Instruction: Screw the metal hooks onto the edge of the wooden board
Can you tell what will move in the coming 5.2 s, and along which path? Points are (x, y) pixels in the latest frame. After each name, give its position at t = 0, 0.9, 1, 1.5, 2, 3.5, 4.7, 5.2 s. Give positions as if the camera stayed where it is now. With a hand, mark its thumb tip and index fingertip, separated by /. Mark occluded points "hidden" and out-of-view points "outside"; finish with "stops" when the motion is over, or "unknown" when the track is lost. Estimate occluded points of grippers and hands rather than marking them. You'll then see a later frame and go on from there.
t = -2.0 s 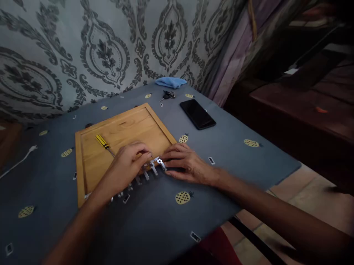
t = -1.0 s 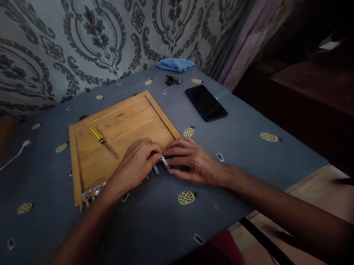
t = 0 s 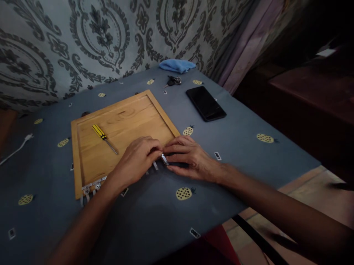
yellow-handled screwdriver: (105, 137) (105, 137) (105, 137) (105, 137) (105, 137) (185, 185) (202, 162) (208, 164)
left hand: (161, 150)/(162, 156) (160, 187)/(165, 172) (158, 190)/(162, 170) (159, 189)/(160, 164) (161, 189)/(164, 174) (178, 193)/(185, 187) (166, 180)/(168, 167) (170, 175)/(169, 172)
right hand: (167, 167)/(161, 163) (167, 168)/(163, 163) (167, 168)/(162, 163) (167, 167)/(161, 161) (165, 167)/(161, 161) (195, 185)/(183, 161) (219, 162)/(210, 155) (228, 164)/(218, 156)

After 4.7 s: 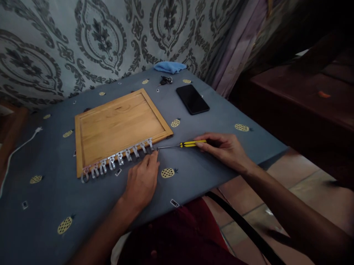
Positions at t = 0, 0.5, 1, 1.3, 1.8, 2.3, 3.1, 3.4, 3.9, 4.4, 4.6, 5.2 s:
yellow-handled screwdriver: (183, 145) (187, 146) (152, 117) (144, 122) stops
left hand: (154, 162)/(157, 153) (158, 159)/(158, 158) (159, 162)/(162, 164) (150, 166)/(153, 168) (142, 144)/(143, 147) (141, 143)/(142, 147) (141, 144)/(142, 147) (140, 144)/(141, 147) (139, 141)/(139, 145) (138, 141)/(137, 144) (134, 140)/(135, 142) (145, 137)/(147, 138)
right hand: (195, 144)/(192, 141) (202, 145)/(198, 142) (160, 115)/(158, 115) (158, 126)/(152, 125) (149, 158)/(142, 126) (149, 152)/(142, 127) (153, 152)/(144, 127) (153, 152)/(144, 129) (152, 152)/(145, 131) (152, 152)/(146, 134) stops

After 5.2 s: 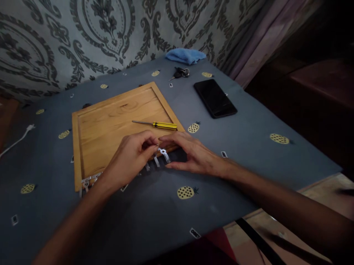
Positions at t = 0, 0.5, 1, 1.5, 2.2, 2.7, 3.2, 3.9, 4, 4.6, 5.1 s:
left hand: (158, 147)/(160, 148) (162, 150)/(164, 152) (161, 150)/(165, 153) (160, 151)/(164, 155) (159, 149)/(165, 150) (169, 163)/(163, 141) (169, 163)/(161, 142) (166, 161)/(160, 145) (167, 162)/(161, 147) (168, 161)/(163, 153) (169, 162)/(166, 153)
right hand: (164, 166)/(159, 142) (165, 166)/(158, 134) (165, 166)/(159, 134) (165, 166)/(159, 133) (165, 166)/(159, 133) (166, 166)/(158, 134) (167, 166)/(157, 138) (172, 155)/(169, 151) (169, 153)/(168, 154) (166, 151)/(167, 153) (166, 151)/(165, 153)

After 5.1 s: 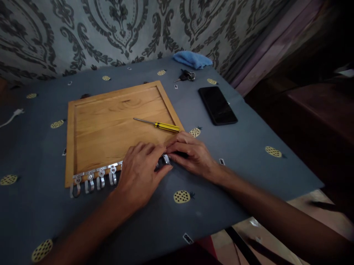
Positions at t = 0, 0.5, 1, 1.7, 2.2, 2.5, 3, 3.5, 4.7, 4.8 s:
left hand: (168, 164)/(165, 154) (168, 164)/(165, 155) (167, 163)/(165, 155) (165, 163)/(161, 144) (164, 163)/(160, 141) (164, 163)/(160, 142) (134, 133)/(130, 125) (164, 164)/(161, 144) (161, 129)/(170, 129) (166, 131)/(172, 131)
right hand: (167, 153)/(166, 155) (171, 160)/(166, 156) stops

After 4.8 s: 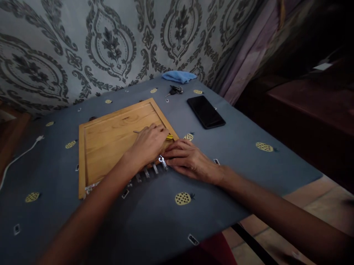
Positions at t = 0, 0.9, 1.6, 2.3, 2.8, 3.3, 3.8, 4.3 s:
yellow-handled screwdriver: (159, 135) (152, 137) (156, 139) (156, 140) (157, 141) (155, 141) (154, 140) (154, 143)
left hand: (162, 140)/(168, 140) (154, 139)/(156, 118) (156, 141)/(162, 122) (157, 141)/(164, 124) (157, 142)/(164, 124) (155, 141)/(164, 126) (153, 140)/(161, 124) (153, 142)/(162, 131)

